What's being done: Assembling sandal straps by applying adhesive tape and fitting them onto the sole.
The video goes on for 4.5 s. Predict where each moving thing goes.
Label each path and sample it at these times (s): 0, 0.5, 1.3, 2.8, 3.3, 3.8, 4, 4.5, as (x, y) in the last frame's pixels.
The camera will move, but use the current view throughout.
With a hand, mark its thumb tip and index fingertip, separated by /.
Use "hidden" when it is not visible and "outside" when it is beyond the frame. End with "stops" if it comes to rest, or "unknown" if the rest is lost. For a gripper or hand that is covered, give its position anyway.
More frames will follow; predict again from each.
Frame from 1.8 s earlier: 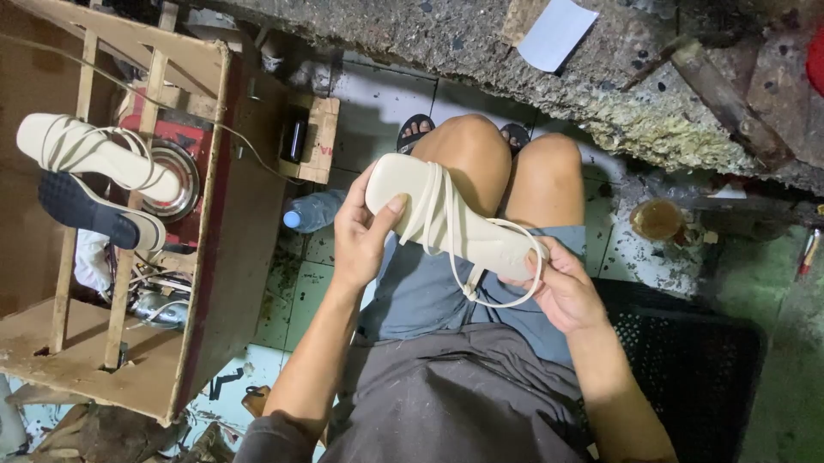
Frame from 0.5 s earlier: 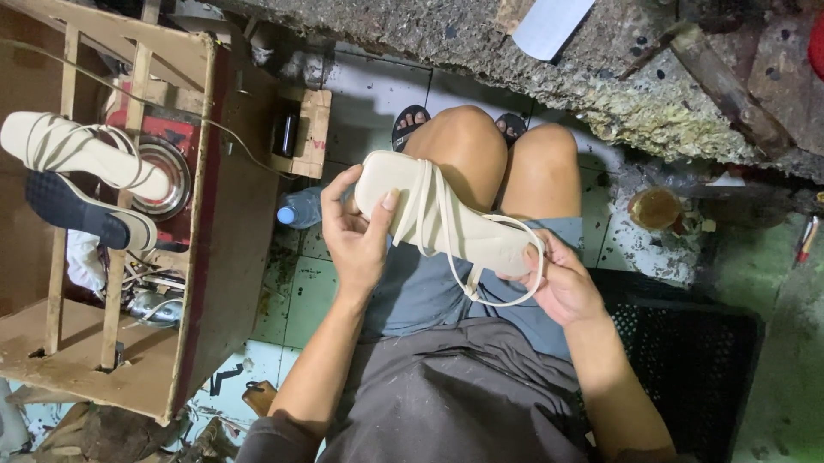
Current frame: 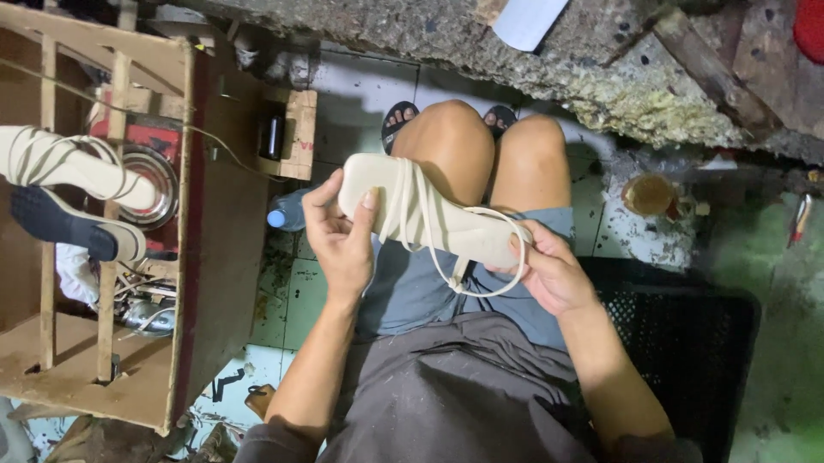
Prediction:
cream strappy sandal with black sole: (434, 216) (430, 220) (524, 274) (467, 279) (471, 280) (481, 257) (489, 232) (494, 233)
left hand: (361, 198)/(330, 174) (349, 202)/(322, 171) (417, 267)/(456, 245) (460, 224)/(471, 242) (467, 220)/(480, 236) (478, 262)/(481, 187) (451, 234)/(466, 181) (452, 238)/(471, 215)
right hand: (513, 237)/(502, 230) (507, 239)/(499, 228) (552, 222)/(545, 205) (446, 285)/(507, 248) (448, 281)/(500, 240) (461, 263)/(487, 221) (505, 251)/(496, 219) (493, 248)/(498, 216)

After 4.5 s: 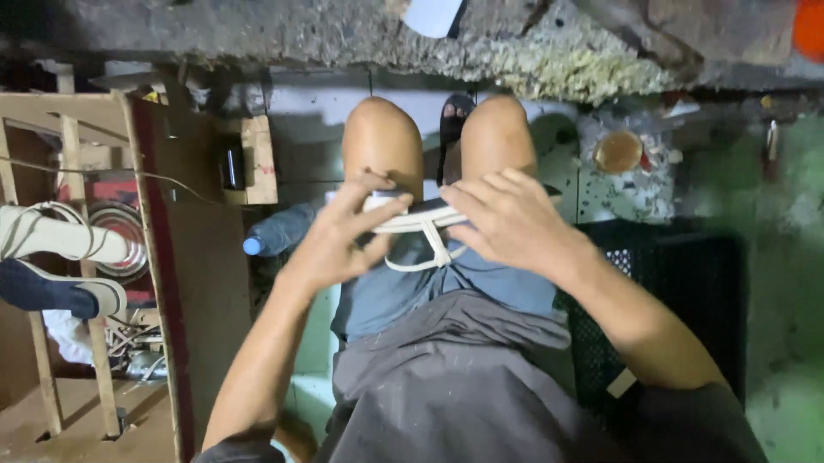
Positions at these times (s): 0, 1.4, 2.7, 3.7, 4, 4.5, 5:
cream strappy sandal with black sole: (438, 216) (423, 215) (427, 213) (440, 206) (451, 202) (459, 200) (459, 204)
left hand: (398, 229)/(408, 203) (408, 222)/(407, 184) (421, 230)/(422, 229) (412, 215)/(409, 198) (454, 214)/(450, 191) (451, 207)/(448, 196) (455, 218)/(456, 223)
right hand: (442, 231)/(441, 199) (435, 219)/(427, 202) (434, 214)/(429, 191) (442, 221)/(441, 182) (461, 207)/(445, 185) (471, 200)/(454, 190) (476, 202)/(461, 188)

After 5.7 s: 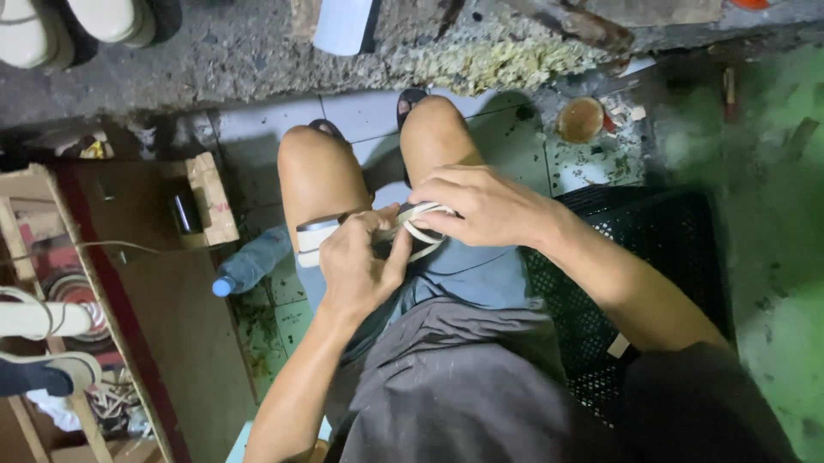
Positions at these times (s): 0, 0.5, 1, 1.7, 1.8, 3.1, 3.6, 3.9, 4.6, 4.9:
cream strappy sandal with black sole: (404, 221) (413, 225) (420, 218) (428, 217) (426, 220) (459, 293) (401, 311) (374, 318) (349, 325) (360, 312)
left hand: (402, 225)/(385, 227) (427, 239)/(416, 194) (444, 210)/(447, 202) (444, 218)/(441, 207) (442, 213)/(442, 204) (448, 281)/(436, 265) (382, 299)/(362, 282) (368, 312)/(341, 289) (332, 309)/(304, 297) (311, 329)/(286, 306)
right hand: (419, 213)/(414, 203) (445, 226)/(438, 205) (450, 208)/(446, 200) (452, 204)/(441, 202) (452, 203)/(450, 206) (455, 278)/(457, 269) (375, 309)/(371, 296) (340, 306)/(342, 295) (306, 313)/(308, 308) (287, 327)/(285, 322)

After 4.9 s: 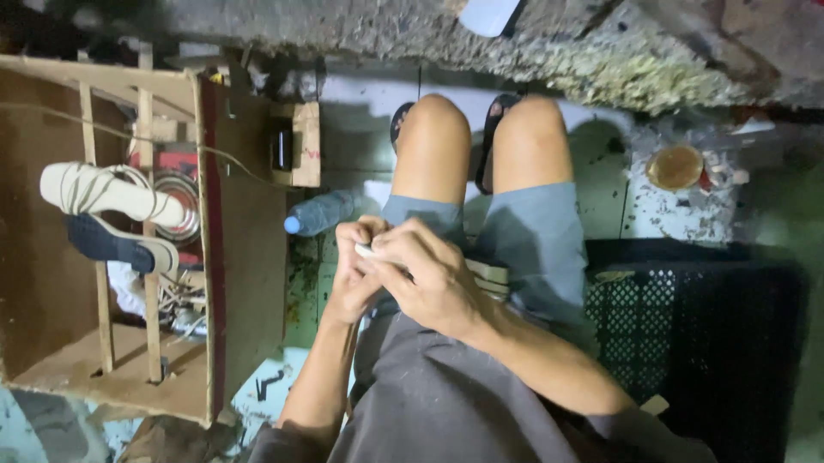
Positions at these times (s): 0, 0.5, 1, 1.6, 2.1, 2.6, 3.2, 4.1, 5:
cream strappy sandal with black sole: (431, 268) (430, 268) (416, 260) (413, 267) (413, 268) (416, 271) (424, 270) (431, 271) (434, 269)
left hand: (381, 271)/(361, 246) (386, 262)/(373, 241) (387, 254)/(361, 231) (389, 262)/(395, 245) (396, 259)/(404, 247) (392, 262)/(403, 251) (386, 265)/(390, 245) (410, 257)/(399, 228) (442, 263)/(434, 211)
right hand: (370, 257)/(371, 251) (375, 246)/(377, 247) (425, 259)/(412, 233) (404, 259)/(407, 254) (413, 254)/(402, 244) (412, 260)/(408, 251) (419, 269)/(409, 250) (415, 262)/(419, 238) (421, 244)/(425, 246)

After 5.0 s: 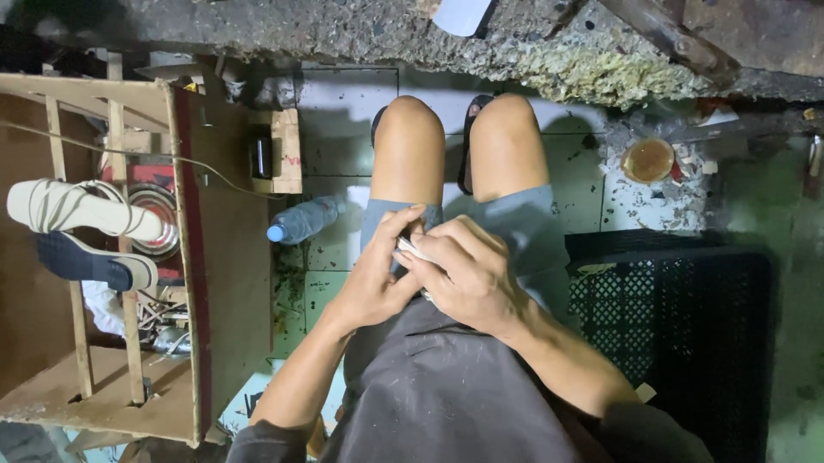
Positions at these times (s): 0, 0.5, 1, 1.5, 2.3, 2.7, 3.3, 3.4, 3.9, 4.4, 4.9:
cream strappy sandal with black sole: (422, 268) (414, 235) (258, 284) outside (2, 283) (4, 285) (12, 307) (75, 280) (428, 267) (432, 271) (440, 273)
left hand: (431, 262)/(421, 209) (392, 292)/(390, 221) (249, 307)/(243, 278) (36, 306)/(29, 279) (39, 291)/(55, 254) (46, 290)/(54, 251) (18, 299)/(15, 275) (74, 329)/(49, 283) (382, 306)/(378, 214) (436, 274)/(417, 231) (457, 274)/(432, 239)
right hand: (408, 243)/(413, 245) (433, 152)/(444, 156) (359, 185)/(357, 169) (428, 197)/(424, 196) (428, 205)/(427, 206) (428, 206)/(427, 208) (432, 207)/(429, 208) (431, 209)/(425, 211) (428, 244)/(437, 221) (425, 257)/(429, 253) (435, 253)/(440, 253)

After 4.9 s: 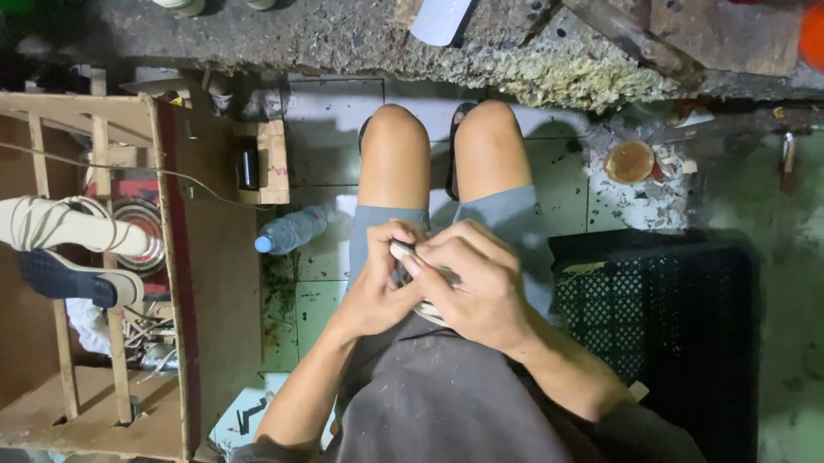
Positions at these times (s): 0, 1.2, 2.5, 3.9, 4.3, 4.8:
cream strappy sandal with black sole: (418, 277) (430, 261) (429, 228) (448, 225) stops
left hand: (437, 278)/(412, 244) (408, 238)/(372, 216) (400, 228)/(408, 215) (468, 230)/(442, 209) (448, 236)/(443, 207) (439, 224)/(438, 211)
right hand: (412, 257)/(417, 256) (395, 220)/(388, 218) (434, 228)/(442, 210) (473, 235)/(465, 210) (453, 236)/(460, 209) (447, 222)/(456, 209)

